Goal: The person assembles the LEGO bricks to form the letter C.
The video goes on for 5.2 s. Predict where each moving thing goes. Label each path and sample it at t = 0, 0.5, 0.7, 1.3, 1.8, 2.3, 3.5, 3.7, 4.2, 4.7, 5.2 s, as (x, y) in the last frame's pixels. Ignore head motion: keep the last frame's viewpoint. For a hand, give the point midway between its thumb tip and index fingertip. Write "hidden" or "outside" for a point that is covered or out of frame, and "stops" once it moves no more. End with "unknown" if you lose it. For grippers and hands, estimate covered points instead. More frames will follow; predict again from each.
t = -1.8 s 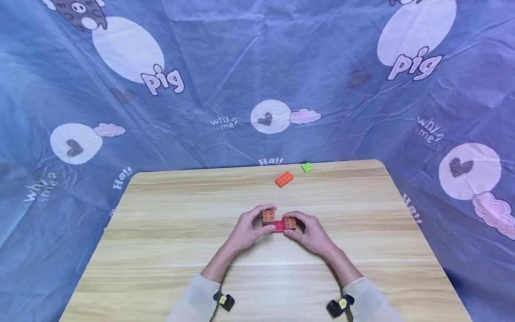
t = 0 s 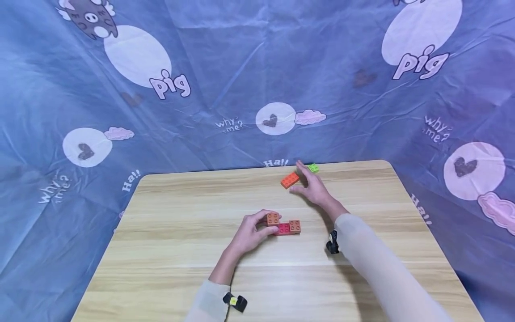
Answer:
long orange LEGO brick: (290, 180) (288, 179) (290, 180) (288, 184) (284, 189) (283, 195) (285, 209) (285, 212) (281, 219) stops
right hand: (299, 176) (295, 178) (296, 180) (296, 184) (292, 188) (289, 195) (290, 209) (289, 214) (285, 222) stops

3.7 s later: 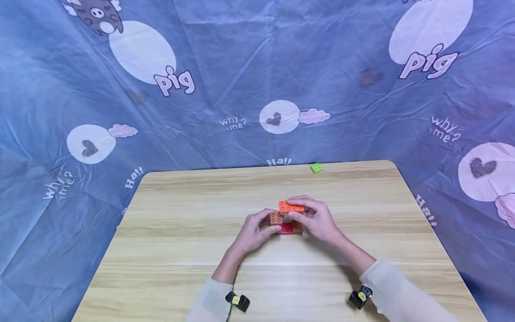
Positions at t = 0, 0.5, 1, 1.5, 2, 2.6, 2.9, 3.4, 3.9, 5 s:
long orange LEGO brick: (291, 207) (288, 215) (287, 213) (288, 214) (289, 215) (288, 215) (288, 215) (288, 215) (288, 216) (292, 218)
right hand: (294, 211) (290, 218) (290, 218) (290, 217) (291, 218) (290, 219) (290, 219) (289, 219) (290, 219) (331, 168)

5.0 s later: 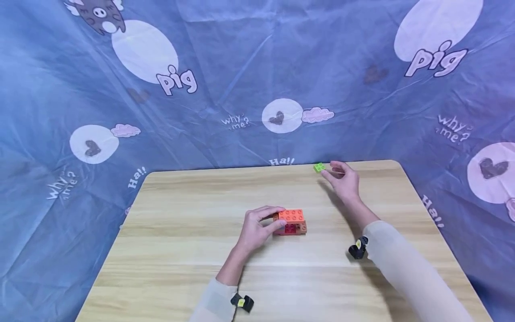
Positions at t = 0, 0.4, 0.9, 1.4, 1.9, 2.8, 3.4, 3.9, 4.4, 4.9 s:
small lime green LEGO brick: (319, 166) (319, 167) (319, 167) (319, 169) (321, 171) (316, 189) (314, 202) (310, 211) (309, 215) (308, 217)
right hand: (333, 167) (330, 167) (326, 167) (327, 169) (329, 171) (323, 192) (319, 205) (314, 214) (311, 220) (306, 222)

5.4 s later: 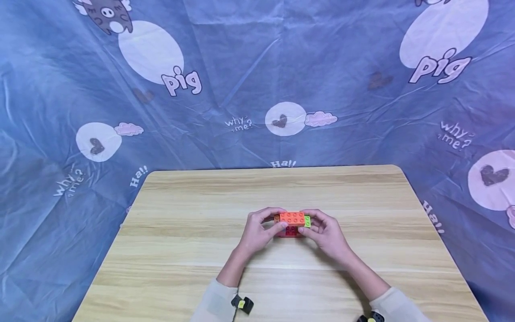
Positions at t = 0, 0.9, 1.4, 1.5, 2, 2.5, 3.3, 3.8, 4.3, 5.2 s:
long orange LEGO brick: (292, 217) (291, 217) (291, 217) (291, 217) (291, 218) (290, 218) (290, 218) (291, 218) (291, 217) (288, 202)
small lime green LEGO brick: (307, 221) (305, 221) (305, 220) (305, 221) (305, 220) (305, 220) (305, 220) (306, 221) (304, 222) (299, 211)
left hand: (292, 220) (292, 220) (291, 220) (291, 220) (290, 220) (290, 220) (289, 220) (290, 220) (281, 222) (280, 213)

